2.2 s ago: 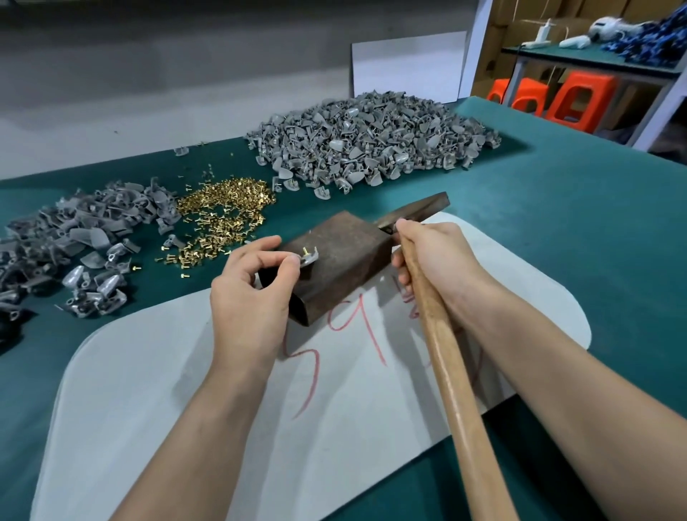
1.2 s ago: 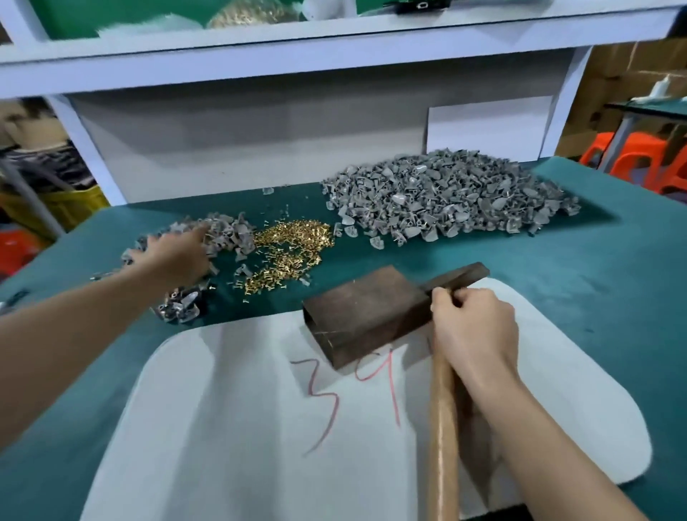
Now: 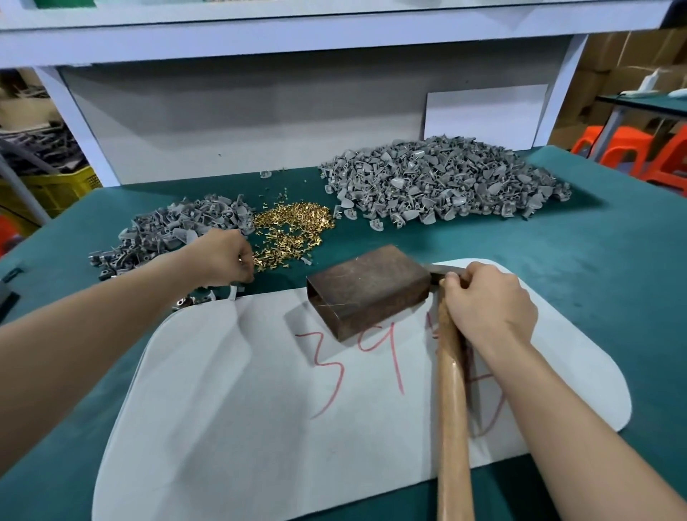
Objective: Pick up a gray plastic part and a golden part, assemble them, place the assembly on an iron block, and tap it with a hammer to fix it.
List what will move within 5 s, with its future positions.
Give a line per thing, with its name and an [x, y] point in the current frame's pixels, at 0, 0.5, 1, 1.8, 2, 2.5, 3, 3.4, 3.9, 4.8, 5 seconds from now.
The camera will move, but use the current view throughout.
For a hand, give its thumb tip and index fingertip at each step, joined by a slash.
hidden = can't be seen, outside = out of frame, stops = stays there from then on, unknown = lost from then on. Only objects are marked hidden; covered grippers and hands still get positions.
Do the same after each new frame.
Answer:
wooden-handled hammer: [451, 367] [446, 386] stops
gray plastic part: hidden [315, 240] [336, 285] [353, 298] [344, 286] [359, 289] [361, 286] stops
left hand: [247, 273]/[251, 276] [329, 254]/[329, 244] [353, 286]/[349, 283] [352, 283]/[344, 278] [354, 289]/[342, 275] [355, 290]/[366, 271] [357, 290]/[357, 269] [357, 291]/[360, 275] [359, 294]/[365, 277] [361, 297]/[367, 271] [361, 298]/[368, 271]
right hand: [457, 268]/[463, 286] [411, 249]/[418, 246] [356, 293]/[355, 286] [358, 289]/[356, 288] [363, 283]/[362, 281] [369, 280]/[364, 279] [367, 287]/[366, 286] [369, 284]/[368, 284] [368, 288]/[370, 291] stops

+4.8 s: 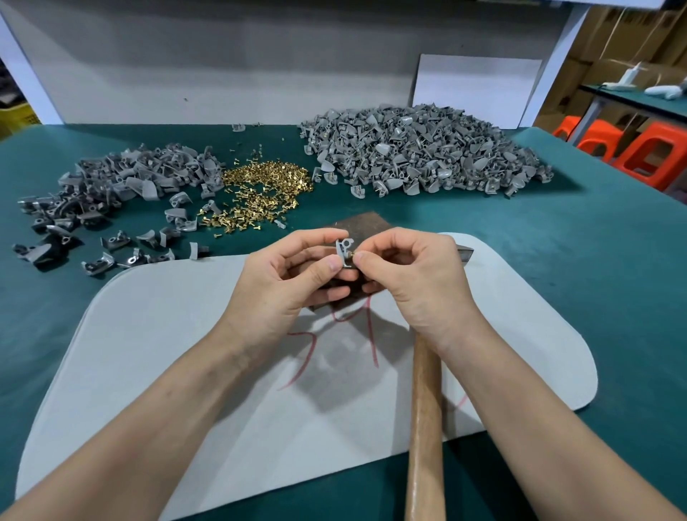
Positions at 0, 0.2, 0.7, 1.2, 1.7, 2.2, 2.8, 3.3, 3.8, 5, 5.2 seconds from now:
right hand: [351, 256]/[353, 260] [350, 255]/[353, 260] [350, 255]/[351, 262] [351, 257]/[352, 261] [353, 254]/[349, 261] [371, 241]/[360, 252] [347, 257]/[353, 262] stops

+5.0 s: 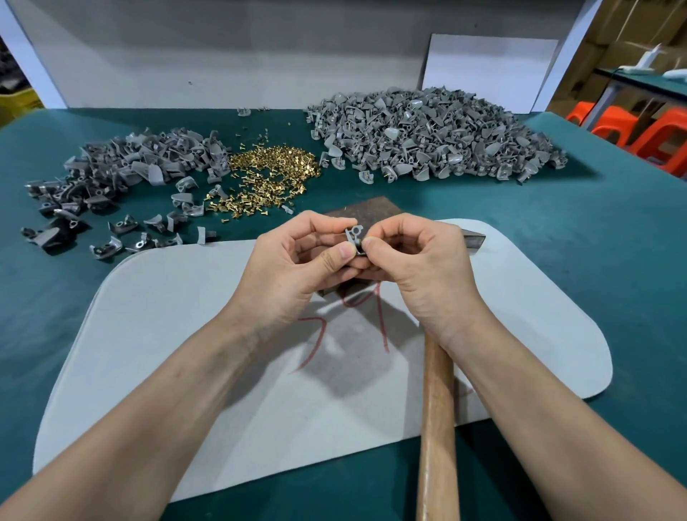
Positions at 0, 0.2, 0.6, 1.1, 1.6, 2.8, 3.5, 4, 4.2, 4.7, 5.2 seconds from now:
wooden-handled hammer: [437, 347] [437, 347] [437, 347] [458, 335] [519, 296] [452, 320] [440, 336] [438, 333] [440, 330] [484, 288] [459, 299]
gray plastic part: [355, 238] [355, 238] [353, 232] [329, 215] [328, 235] [328, 234] [328, 236] [328, 238] [329, 237] [331, 235] [329, 218]
small golden pin: [362, 242] [362, 241] [362, 235] [338, 212] [327, 228] [321, 230] hidden hidden hidden [329, 229] [333, 210]
left hand: [352, 253]/[356, 228] [352, 252]/[357, 226] [350, 245]/[354, 221] [334, 226]/[328, 205] [318, 236]/[319, 232] [312, 231]/[317, 221] [312, 233]/[315, 228] [310, 232]/[314, 225] [310, 233]/[315, 224] [320, 235]/[327, 230] [324, 219]/[331, 222]
right hand: [357, 243]/[361, 245] [359, 244]/[362, 246] [388, 224]/[372, 225] [425, 266]/[445, 280] [420, 207]/[434, 205] [357, 170]/[363, 208] [328, 191]/[344, 223] [335, 188]/[349, 222] [335, 187]/[348, 221] [465, 195]/[442, 207] [434, 215]/[433, 226]

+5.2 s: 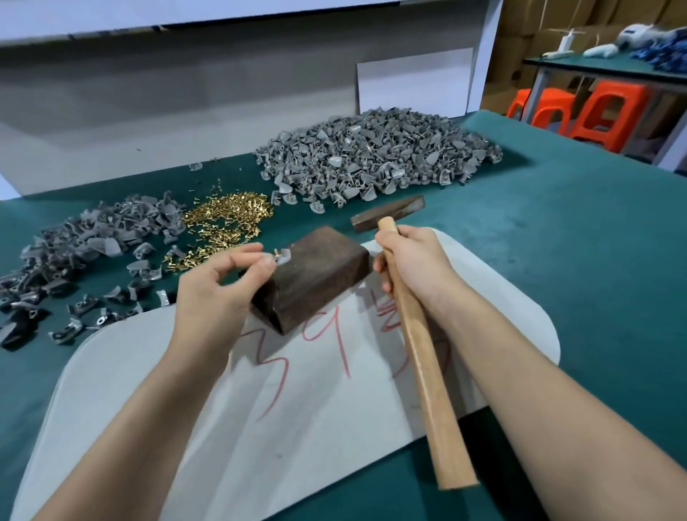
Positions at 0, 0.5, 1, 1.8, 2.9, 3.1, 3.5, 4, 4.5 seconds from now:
wooden-handled hammer: [411, 312] [403, 318] [397, 326] [405, 328] [371, 403] stops
gray plastic part: [282, 257] [395, 201] stops
left hand: [271, 262]/[276, 264] [217, 220]/[205, 209] [142, 241]/[157, 242] [220, 255]/[228, 252] [289, 279]/[283, 274] [291, 275]/[284, 273] [289, 274]/[283, 275] [292, 280]/[288, 256] [301, 297]/[280, 250]
right hand: [378, 235]/[378, 246] [375, 247]/[370, 259] [382, 250]/[382, 265] [390, 240]/[386, 238] [301, 281]/[291, 272] [302, 274]/[289, 265] [295, 277]/[291, 274] [303, 278]/[302, 278] [296, 276]/[295, 277]

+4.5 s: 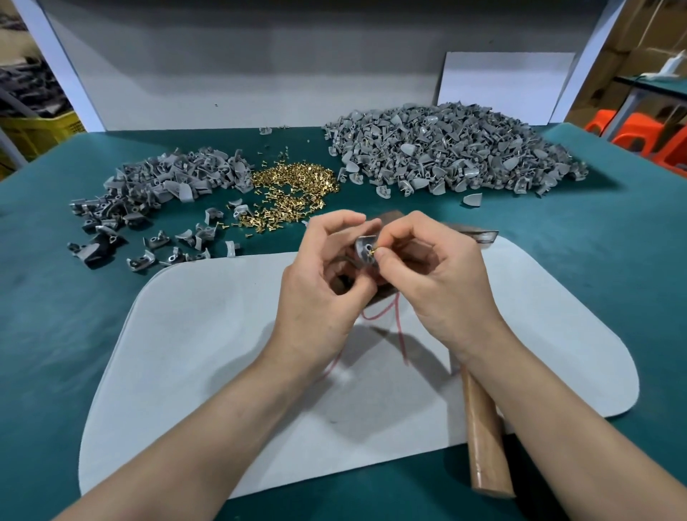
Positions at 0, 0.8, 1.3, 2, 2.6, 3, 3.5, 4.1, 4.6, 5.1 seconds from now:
left hand: [375, 273]/[369, 222] [360, 239]/[369, 235] [373, 264]/[369, 234] [375, 268]/[371, 241] [377, 269]/[370, 245] [378, 272]/[375, 248] [381, 273]/[375, 248] [379, 270]/[374, 247] stops
right hand: [376, 252]/[378, 252] [373, 253]/[378, 256] [376, 259]/[383, 260] [378, 250]/[383, 253] [379, 257]/[384, 260] [380, 259]/[387, 262] [378, 261]/[384, 263] [382, 255]/[383, 261] [390, 255]/[384, 258] [383, 252]/[383, 256]

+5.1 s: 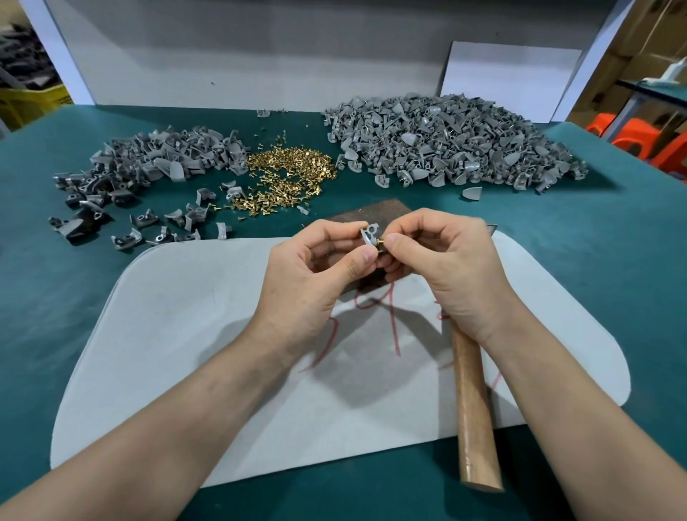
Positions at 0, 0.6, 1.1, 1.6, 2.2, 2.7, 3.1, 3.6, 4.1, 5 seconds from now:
wooden-handled hammer: [465, 343] [465, 343] [465, 343] [465, 343] [465, 343] [464, 328] [545, 317] [513, 317] [503, 329] [486, 343]
gray plastic part: [370, 235] [371, 236] [371, 237] [371, 240] [366, 231] [345, 224] [360, 245] stops
small golden pin: [380, 241] [381, 243] [381, 244] [380, 245] [381, 234] [350, 220] [358, 242] [357, 241] [357, 242] hidden
left hand: [373, 256]/[372, 233] [374, 258]/[372, 232] [378, 260]/[374, 233] [377, 263]/[373, 236] [369, 249]/[366, 225] [355, 237]/[341, 224] [352, 247]/[351, 246] [343, 241]/[347, 240] [345, 243]/[348, 246] [345, 242]/[347, 247]
right hand: [379, 239]/[380, 243] [379, 241]/[382, 246] [380, 242]/[383, 246] [379, 245]/[381, 250] [388, 234]/[378, 238] [427, 262]/[467, 259] [464, 258]/[461, 250] [388, 184]/[399, 223] [377, 192]/[393, 225] [377, 199]/[392, 229]

